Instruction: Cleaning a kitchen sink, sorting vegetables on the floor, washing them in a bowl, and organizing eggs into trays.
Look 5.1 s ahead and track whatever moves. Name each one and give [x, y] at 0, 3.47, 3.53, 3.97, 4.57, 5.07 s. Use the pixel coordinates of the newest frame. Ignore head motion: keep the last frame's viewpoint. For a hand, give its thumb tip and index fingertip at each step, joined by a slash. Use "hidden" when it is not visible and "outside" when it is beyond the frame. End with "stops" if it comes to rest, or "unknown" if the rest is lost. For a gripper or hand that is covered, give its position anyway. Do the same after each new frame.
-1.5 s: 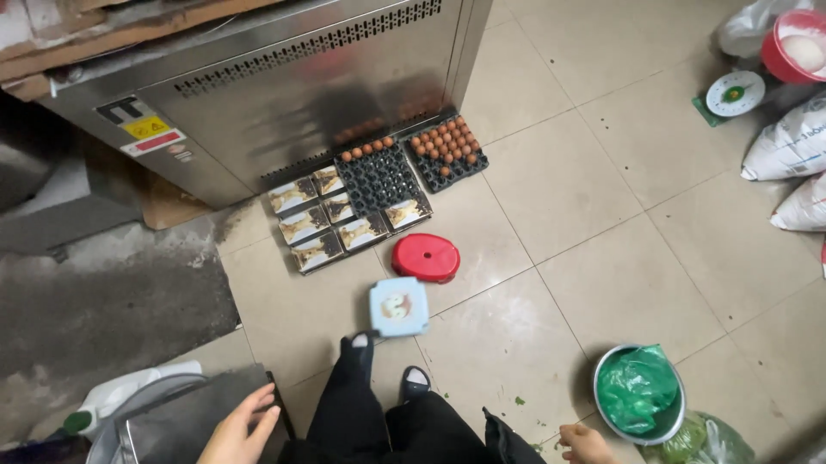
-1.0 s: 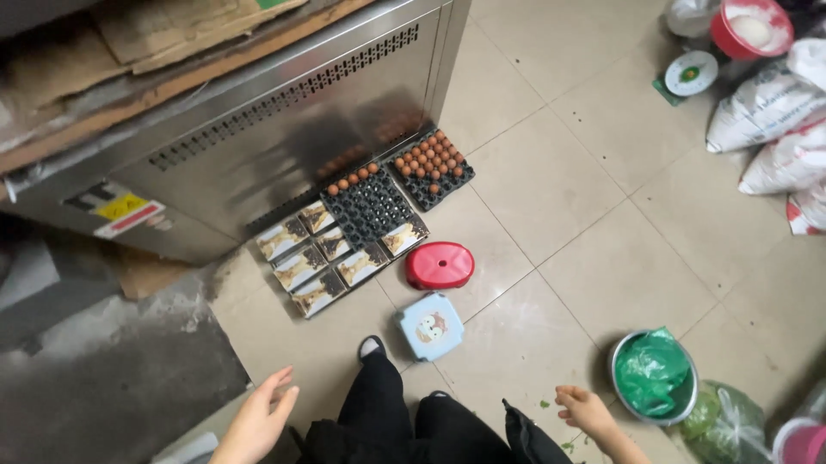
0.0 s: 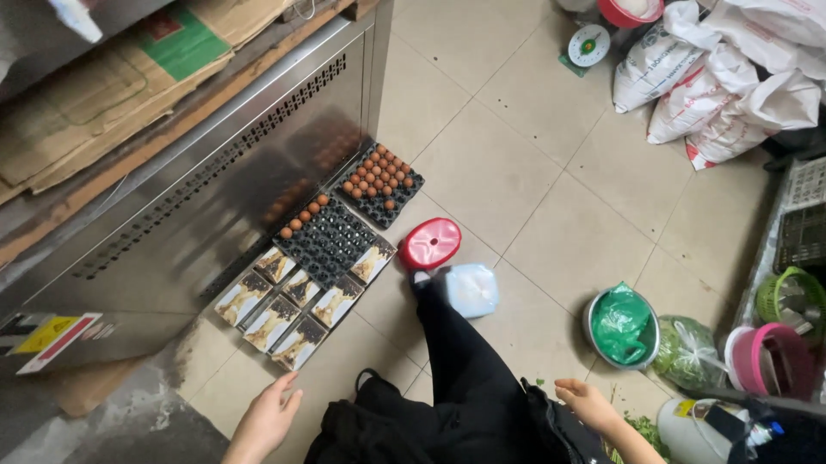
light blue cartoon stool: [470, 291] hidden hidden [489, 180] [434, 161] [434, 161]
left hand: [302, 387]/[296, 373] [303, 251]/[293, 243] [300, 250]/[289, 241] [297, 255]/[287, 246] [299, 237]/[291, 225] [308, 228]/[301, 212]

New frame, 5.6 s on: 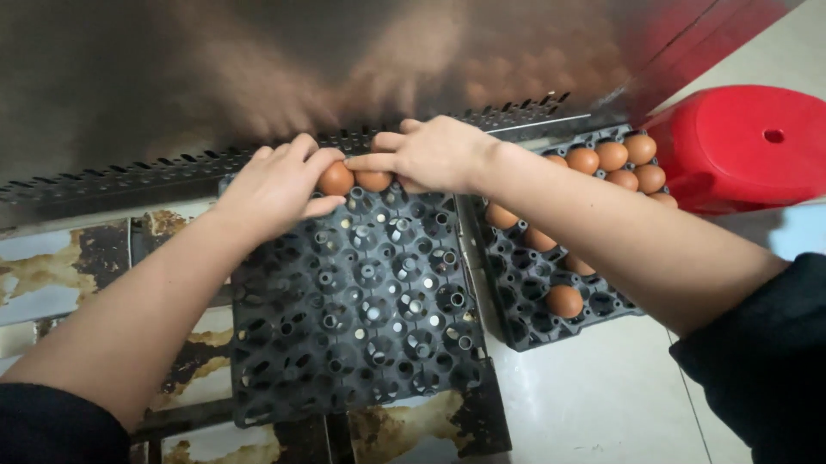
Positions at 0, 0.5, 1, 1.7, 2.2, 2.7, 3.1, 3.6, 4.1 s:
brown egg: [266, 183] [266, 183] [266, 183] hidden hidden hidden [261, 186] [504, 231] [537, 266]
brown egg: [302, 179] [302, 179] [302, 179] [302, 179] [302, 179] [302, 179] [567, 263] [572, 257] [572, 257]
brown egg: [334, 178] [346, 176] [546, 278] [545, 306] [537, 304] stops
brown egg: [373, 175] [392, 155] [619, 289] [603, 285] stops
brown egg: hidden hidden [644, 317] [635, 274] [640, 272] [639, 273] [638, 274] [636, 275] [628, 274]
left hand: [338, 205]/[338, 159] [354, 208]/[349, 154] [531, 302]/[546, 262] [533, 325]/[538, 298] [599, 289]/[603, 242] [319, 168]/[322, 152] [282, 191]/[246, 171] [503, 252]/[500, 216] [541, 256]/[506, 232]
right hand: [403, 177]/[354, 164] [406, 174]/[387, 134] [618, 314]/[623, 276] [628, 280]/[650, 264] [637, 291]/[645, 286] [594, 283]/[595, 262] [557, 265]/[571, 253] [641, 271]/[650, 254] [667, 261]/[678, 248]

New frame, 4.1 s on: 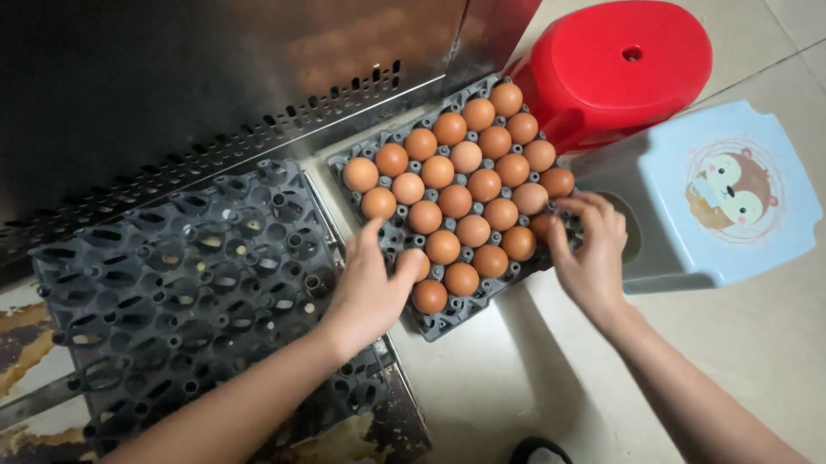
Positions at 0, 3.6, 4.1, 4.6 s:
dark egg tray filled with eggs: [462, 202] [181, 318] [134, 324] [29, 342]
brown egg: [416, 264] [99, 178] [65, 195] outside
brown egg: [443, 246] [141, 220] [90, 239] outside
brown egg: [490, 260] [96, 295] [38, 310] outside
brown egg: [519, 242] [116, 360] [48, 367] outside
left hand: [417, 252]/[385, 230] [127, 131]/[165, 124] [98, 125]/[139, 135] outside

